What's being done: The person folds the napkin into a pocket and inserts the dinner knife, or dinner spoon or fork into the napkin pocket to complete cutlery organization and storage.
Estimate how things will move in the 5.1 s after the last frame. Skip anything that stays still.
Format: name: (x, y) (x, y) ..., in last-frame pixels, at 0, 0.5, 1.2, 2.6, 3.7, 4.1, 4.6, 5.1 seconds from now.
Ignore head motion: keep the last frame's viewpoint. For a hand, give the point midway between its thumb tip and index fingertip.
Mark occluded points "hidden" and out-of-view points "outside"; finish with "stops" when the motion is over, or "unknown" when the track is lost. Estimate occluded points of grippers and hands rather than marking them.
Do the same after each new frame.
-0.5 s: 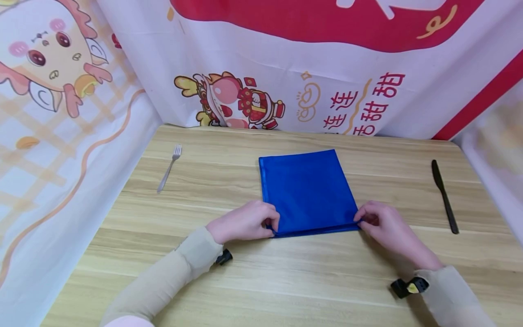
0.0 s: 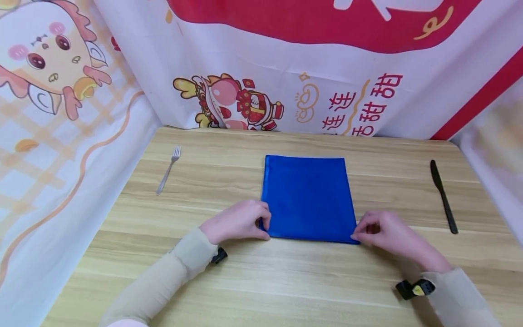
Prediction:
left hand: (265, 235) (266, 191) (269, 156) (264, 146) (267, 149) (267, 153) (259, 164) (250, 185)
right hand: (348, 235) (348, 206) (337, 162) (343, 162) (350, 220) (350, 226) (362, 205) (358, 178)

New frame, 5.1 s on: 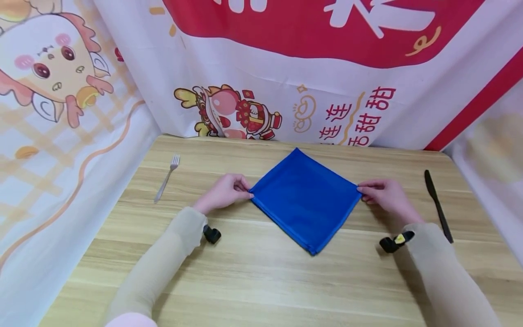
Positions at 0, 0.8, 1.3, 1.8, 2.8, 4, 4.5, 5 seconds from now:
blue cloth napkin: (306, 198) (297, 195) stops
left hand: (249, 192) (249, 222) (245, 207) (279, 207) (322, 228) (329, 217) (323, 209) (310, 194)
right hand: (355, 186) (333, 163) (337, 162) (341, 185) (344, 219) (339, 220) stops

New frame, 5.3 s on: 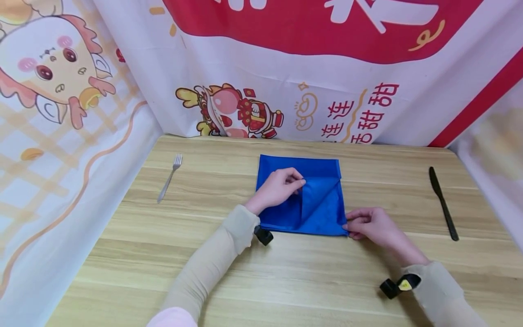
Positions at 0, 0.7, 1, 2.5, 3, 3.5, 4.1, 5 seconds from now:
left hand: (300, 182) (271, 156) (265, 152) (253, 161) (253, 202) (250, 221) (247, 227) (244, 227)
right hand: (340, 221) (341, 221) (340, 221) (352, 193) (344, 162) (332, 156) stops

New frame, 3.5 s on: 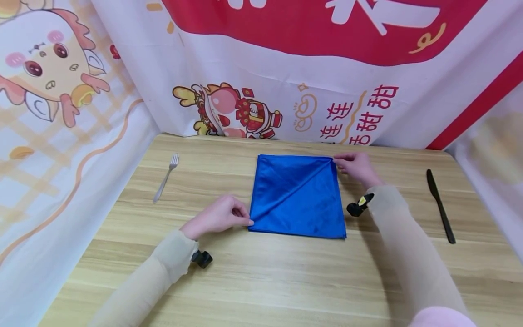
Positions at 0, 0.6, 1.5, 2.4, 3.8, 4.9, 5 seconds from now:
left hand: (248, 223) (244, 228) (242, 229) (243, 238) (260, 168) (256, 159) (256, 159)
right hand: (330, 158) (327, 158) (328, 158) (330, 164) (254, 226) (246, 230) (245, 230)

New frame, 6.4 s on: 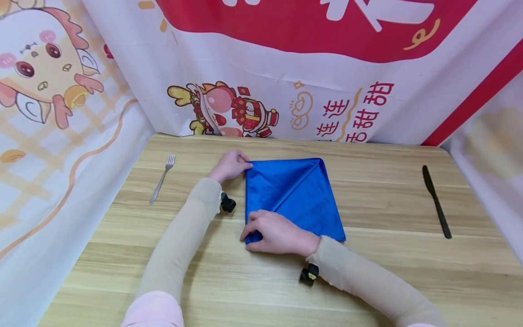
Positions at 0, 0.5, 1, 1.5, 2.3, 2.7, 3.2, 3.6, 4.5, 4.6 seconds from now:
blue cloth napkin: (290, 198) (291, 198) (295, 194) (299, 188) (236, 183) (264, 198) (280, 200) (285, 200) stops
left hand: (246, 163) (247, 163) (252, 155) (255, 143) (220, 89) (269, 137) (293, 149) (300, 154) (271, 192) (263, 211)
right hand: (240, 244) (245, 242) (258, 234) (285, 224) (274, 211) (300, 217) (327, 228) (331, 233) stops

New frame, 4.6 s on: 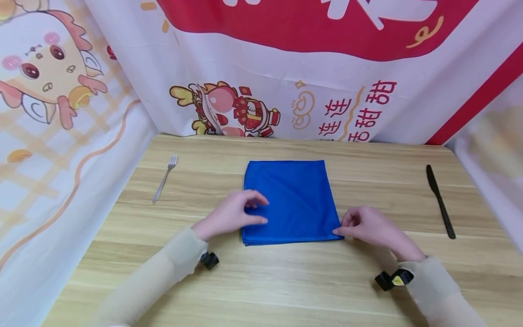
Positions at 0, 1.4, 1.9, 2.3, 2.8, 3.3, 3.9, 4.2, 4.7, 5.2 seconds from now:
left hand: (264, 211) (255, 161) (255, 161) (249, 170) (242, 195) (252, 228) (225, 190) (219, 187) (222, 185) (238, 191)
right hand: (334, 229) (336, 232) (336, 231) (348, 216) (347, 182) (332, 165) (345, 163) (351, 170) (352, 185) (343, 197)

